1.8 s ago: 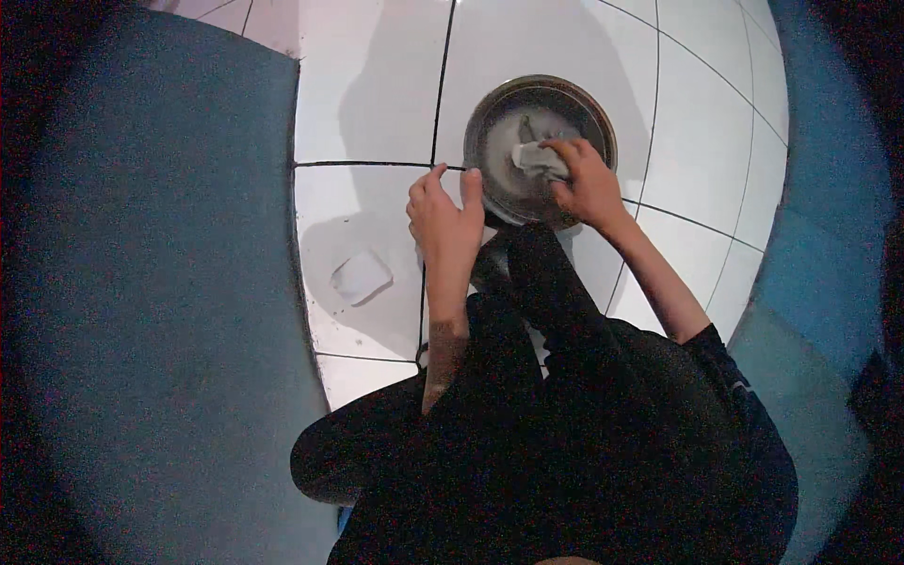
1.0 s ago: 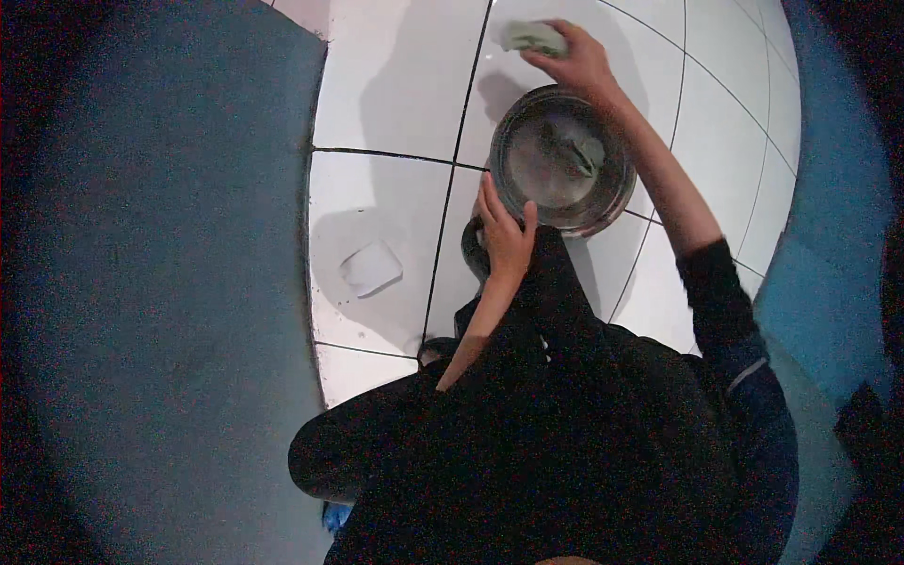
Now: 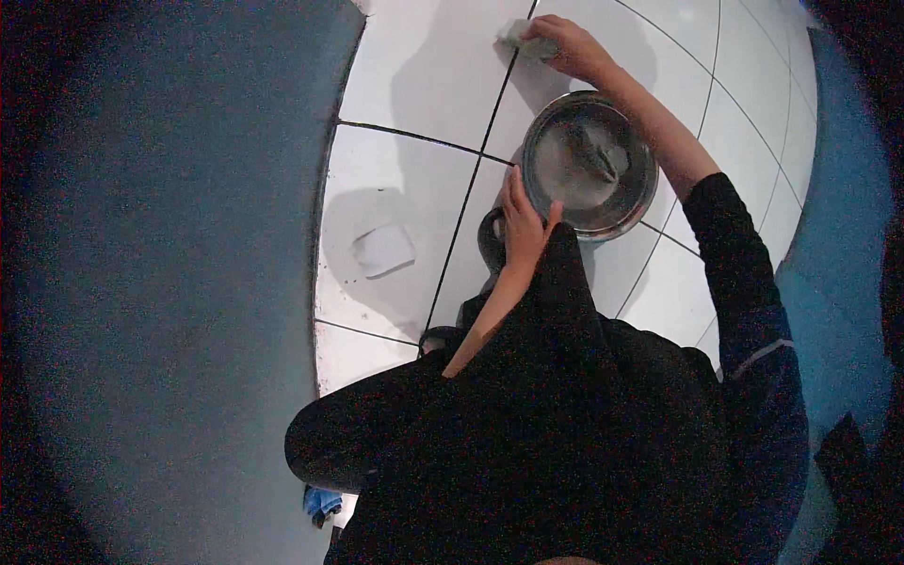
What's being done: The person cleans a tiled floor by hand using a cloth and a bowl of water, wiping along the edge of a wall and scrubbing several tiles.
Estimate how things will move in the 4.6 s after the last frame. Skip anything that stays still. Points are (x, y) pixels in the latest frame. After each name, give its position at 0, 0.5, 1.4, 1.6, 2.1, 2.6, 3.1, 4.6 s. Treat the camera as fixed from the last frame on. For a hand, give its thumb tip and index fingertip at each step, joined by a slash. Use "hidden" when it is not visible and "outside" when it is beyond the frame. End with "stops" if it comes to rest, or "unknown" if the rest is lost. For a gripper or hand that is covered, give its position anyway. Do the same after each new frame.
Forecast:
light green cloth wrapped around a white scraper: (528, 40) (534, 40) (525, 35) (523, 35) (516, 37) (515, 20) (532, 21) (523, 29)
right hand: (549, 50)/(533, 28) (548, 54)/(532, 31) (539, 47)/(530, 28) (537, 44)/(527, 23) (518, 49)/(512, 21) (523, 34)/(521, 11) (522, 35)/(514, 13) (532, 34)/(523, 18)

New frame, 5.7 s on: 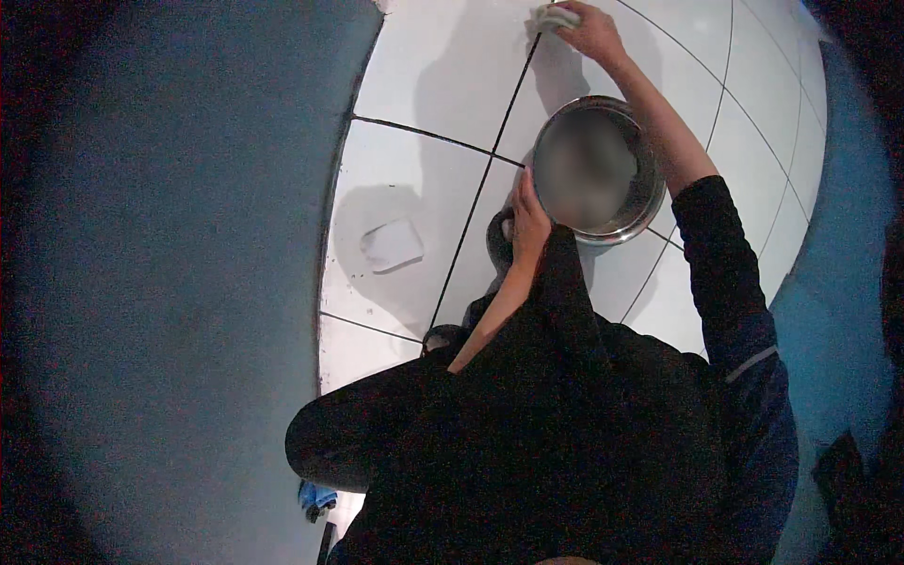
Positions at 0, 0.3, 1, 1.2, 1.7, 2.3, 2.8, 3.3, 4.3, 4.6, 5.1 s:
light green cloth wrapped around a white scraper: (555, 18) (548, 32) (553, 65) (559, 55) (568, 61) (500, 160) (440, 171) (437, 173) (438, 165) (422, 165) (416, 161)
wet gray-green rag: (607, 157) (607, 157) (607, 157) (607, 157) (607, 157) (606, 155) (605, 154) (623, 164) (637, 72) (603, 30) (538, 36)
left hand: (571, 205)/(521, 168) (533, 194)/(515, 170) (542, 195)/(528, 173) (542, 195)/(526, 173) (541, 195)/(526, 172) (526, 172)/(504, 157) (456, 174)/(437, 166) (452, 172)/(436, 168) (449, 172)/(432, 165) (438, 169)/(418, 162) (431, 167)/(411, 161)
right hand: (555, 30)/(556, 10) (546, 46)/(546, 23) (566, 69)/(546, 54) (566, 67)/(548, 52) (573, 79)/(553, 54) (550, 184)/(546, 137) (602, 155)/(603, 135) (620, 153)/(606, 135) (631, 66)/(622, 47) (580, 27)/(583, 1) (526, 66)/(507, 16)

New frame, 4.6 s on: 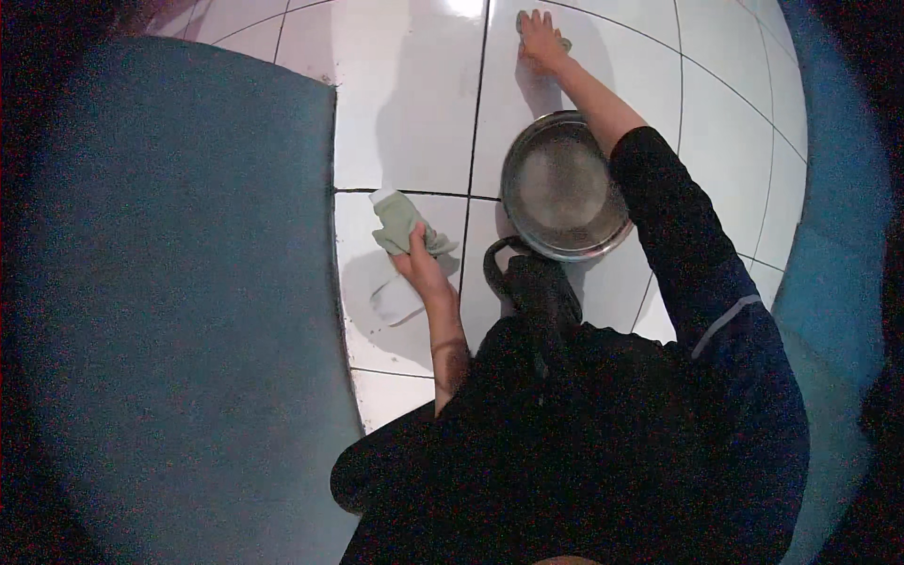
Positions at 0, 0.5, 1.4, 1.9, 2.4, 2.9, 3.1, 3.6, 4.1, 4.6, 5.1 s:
light green cloth wrapped around a white scraper: (403, 225) (396, 221) (405, 215) (394, 231) (408, 221) (406, 223) (406, 222) (404, 226) (393, 229) (368, 266) (376, 273)
wet gray-green rag: (542, 35) (479, 65) (418, 148) (561, 139) (568, 163) (580, 169) (581, 169) (579, 176) (557, 130) (451, 54) (357, 153)
left hand: (417, 226)/(399, 221) (411, 225)/(393, 221) (412, 230)/(391, 226) (411, 231)/(394, 225) (421, 226)/(407, 218) (418, 226)/(400, 219) (419, 226)/(401, 218) (416, 227)/(402, 220) (405, 232)/(389, 226) (383, 266)/(371, 261) (393, 276)/(372, 271)
right hand: (521, 39)/(515, 11) (479, 95)/(446, 52) (419, 168)/(392, 139) (567, 131)/(545, 111) (570, 179)/(553, 149) (573, 152)/(563, 148) (567, 147)/(566, 163) (572, 139)/(567, 171) (565, 108)/(543, 94) (418, 81)/(438, 33) (372, 192)/(342, 148)

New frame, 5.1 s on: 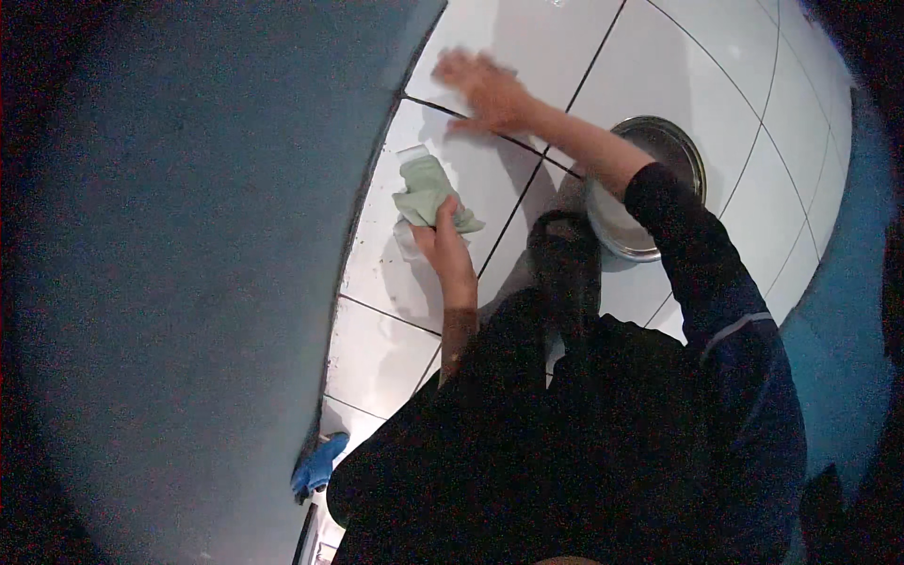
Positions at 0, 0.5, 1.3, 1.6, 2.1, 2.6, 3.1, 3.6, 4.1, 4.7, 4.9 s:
light green cloth wrapped around a white scraper: (428, 189) (428, 201) (434, 187) (429, 184) (437, 176) (432, 154) (426, 165) (415, 167) (426, 158) (396, 160) (379, 161)
wet gray-green rag: (459, 71) (470, 32) (500, 20) (446, 99) (523, 54) (527, 42) (456, 106) (585, 32) (507, 154) (525, 96) (460, 146)
left hand: (448, 197)/(422, 187) (448, 209)/(420, 198) (448, 199)/(424, 190) (445, 194)/(416, 185) (454, 185)/(433, 175) (441, 166)/(425, 159) (441, 172)/(424, 164) (429, 175)/(412, 168) (441, 167)/(426, 159) (413, 170)/(401, 159) (383, 185)/(385, 178)
right hand: (450, 116)/(442, 63) (434, 72)/(451, 18) (449, 66)/(460, 16) (440, 148)/(417, 101) (492, 100)/(501, 45) (486, 76)/(500, 32) (444, 152)/(436, 102) (540, 44)/(568, 11) (467, 195)/(472, 138) (477, 127)/(504, 74) (424, 200)/(415, 143)

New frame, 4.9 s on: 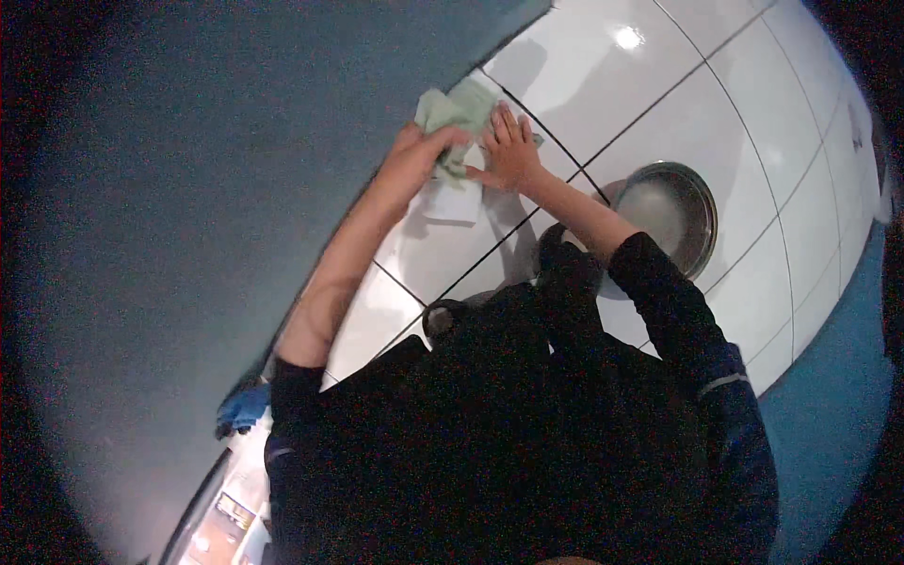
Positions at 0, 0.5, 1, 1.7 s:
light green cloth wrapped around a white scraper: (455, 117) (360, 242) (372, 278) (348, 293)
wet gray-green rag: (514, 133) (500, 102) (529, 70) (476, 120)
left hand: (455, 142)/(450, 136) (371, 261)/(370, 245) (382, 298)/(373, 274) (353, 313)/(342, 291)
right hand: (461, 171)/(473, 114) (462, 140)/(474, 86) (492, 94)/(509, 51) (473, 146)/(451, 121)

